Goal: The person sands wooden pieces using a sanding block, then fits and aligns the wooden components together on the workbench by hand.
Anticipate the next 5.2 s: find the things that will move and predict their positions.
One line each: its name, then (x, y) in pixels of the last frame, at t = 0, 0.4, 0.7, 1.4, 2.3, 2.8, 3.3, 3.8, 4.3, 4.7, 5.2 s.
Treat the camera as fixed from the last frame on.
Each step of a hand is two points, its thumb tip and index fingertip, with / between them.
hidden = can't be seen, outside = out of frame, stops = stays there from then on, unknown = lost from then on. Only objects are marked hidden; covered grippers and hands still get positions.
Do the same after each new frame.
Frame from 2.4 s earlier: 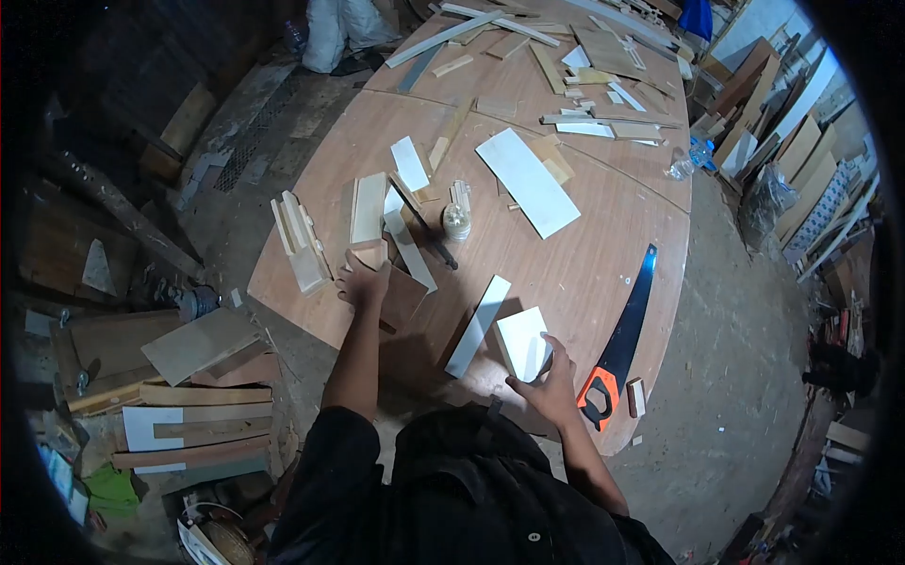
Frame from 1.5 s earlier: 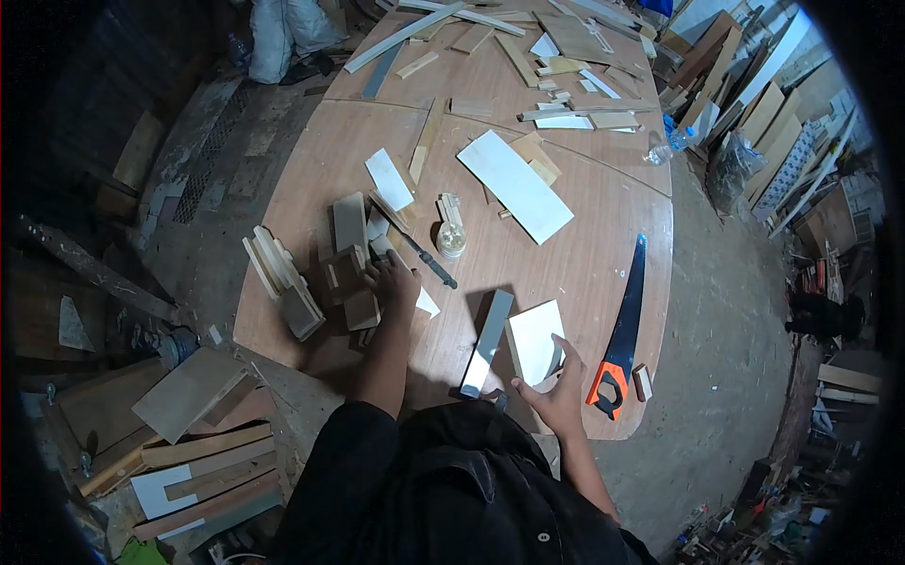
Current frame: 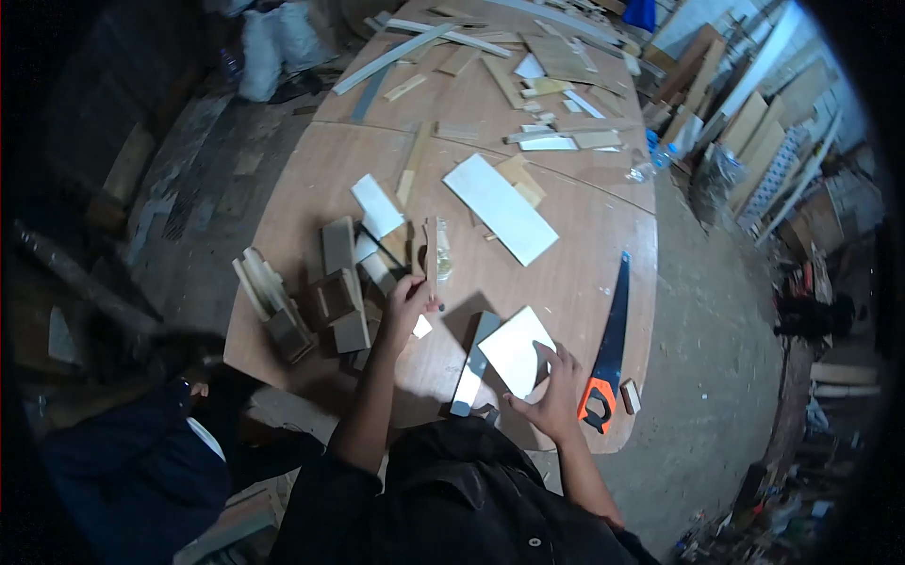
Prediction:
square white wooden panel: (516, 349) (560, 351) (589, 374) (619, 401) (564, 401) (499, 377) (468, 361) stops
short thin wooden strip: (431, 258) (529, 328) (555, 358) (572, 380) (534, 383) (467, 376) (436, 367) stops
left hand: (424, 280)/(427, 281) (506, 360)/(507, 358) (531, 388)/(529, 379) (559, 406)/(556, 405) (559, 402)/(523, 369) (488, 377)/(464, 358) (456, 366)/(429, 352) (461, 371)/(437, 353) (490, 414)/(487, 414) (468, 423)/(467, 427) (371, 485)/(376, 484)
right hand: (514, 396)/(544, 346) (561, 403)/(583, 349) (582, 421)/(609, 370) (611, 439)/(637, 399) (568, 437)/(577, 399) (547, 440)/(564, 400) (551, 443)/(567, 406) (551, 449)/(566, 420) (550, 451)/(558, 423) (555, 462)/(561, 434) (529, 498)/(534, 474)

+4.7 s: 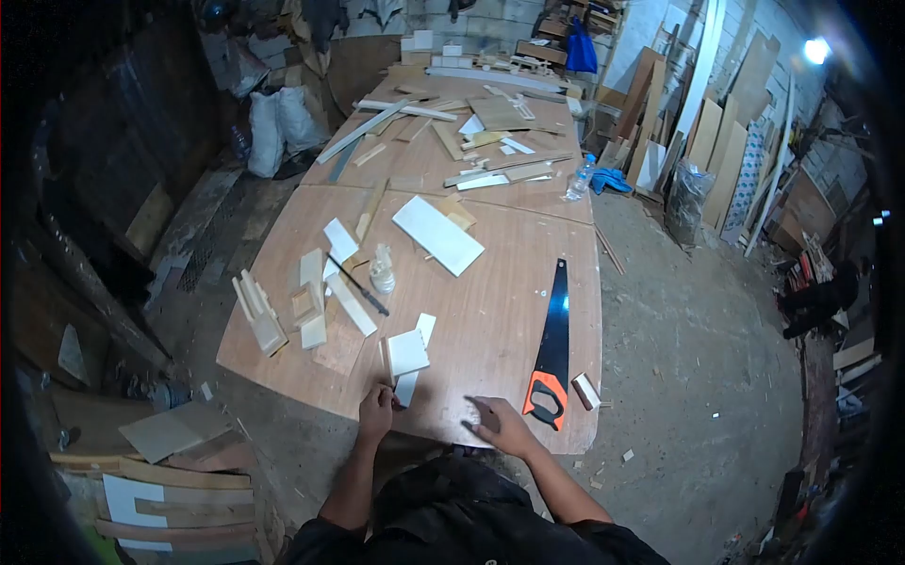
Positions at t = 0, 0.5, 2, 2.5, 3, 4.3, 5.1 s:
left hand: (391, 390)/(393, 397) (309, 451)/(314, 453) (517, 470)/(507, 480) (531, 468)/(520, 476) (500, 418)/(504, 423) (530, 479)/(572, 437) (479, 522)/(511, 494)
right hand: (474, 429)/(476, 398) (459, 477)/(461, 449) (562, 485)/(561, 482) (552, 489)/(546, 486) (531, 470)/(531, 432) (520, 488)/(505, 395) (458, 522)/(454, 504)

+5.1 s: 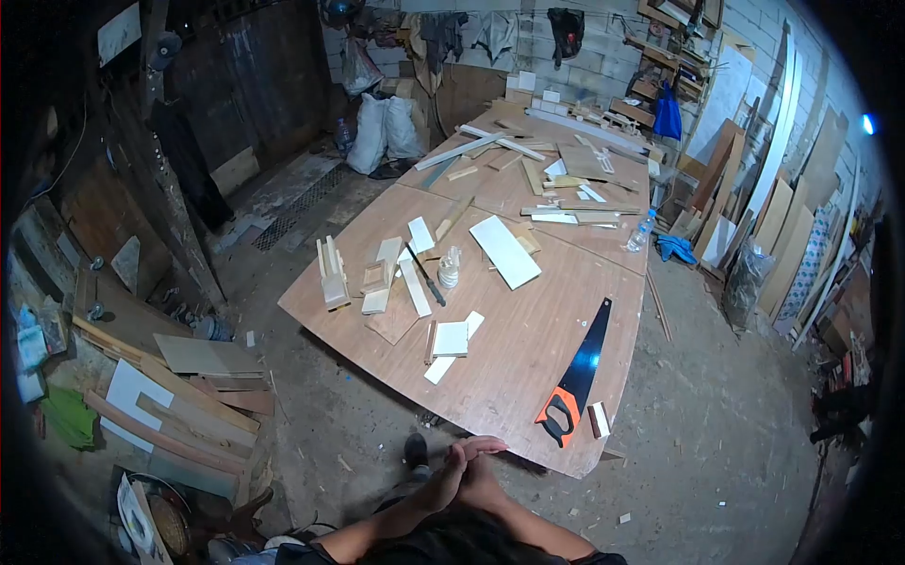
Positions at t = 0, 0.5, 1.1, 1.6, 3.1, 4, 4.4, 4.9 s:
left hand: (462, 450)/(498, 447) (340, 435)/(348, 436) (200, 380)/(208, 391) (207, 309)/(211, 314) (237, 202)/(237, 206) (359, 146)/(359, 149) (442, 139)/(442, 142) (463, 148)/(460, 151)
right hand: (442, 471)/(446, 452) (376, 442)/(370, 399) (256, 390)/(250, 367) (236, 316)/(233, 299) (247, 216)/(250, 211) (361, 168)/(366, 168) (407, 157)/(411, 159) (434, 149)/(448, 153)

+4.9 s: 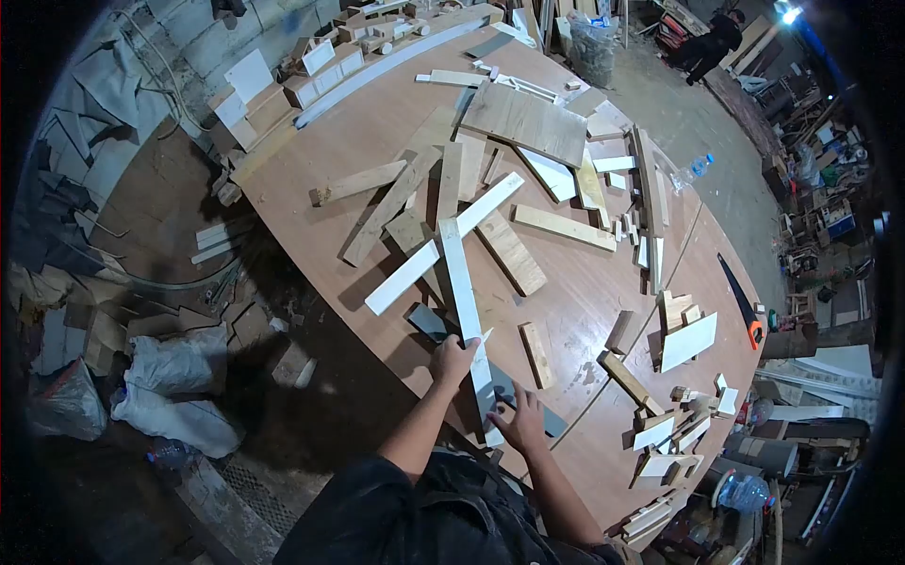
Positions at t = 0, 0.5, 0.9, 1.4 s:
long white wooden slat: (468, 322) (494, 313) (523, 321) (549, 304)
thick white wooden batten: (445, 242) (457, 231) (471, 216) (495, 216)
wide brown plank: (424, 260) (424, 260) (449, 269) (471, 265)
left hand: (475, 338)/(457, 341) (422, 282)/(403, 273) (450, 276)/(412, 251) (472, 271)/(436, 243)
right hand: (493, 413)/(515, 384) (514, 397)/(532, 378) (544, 398)/(562, 379) (555, 385)/(574, 368)

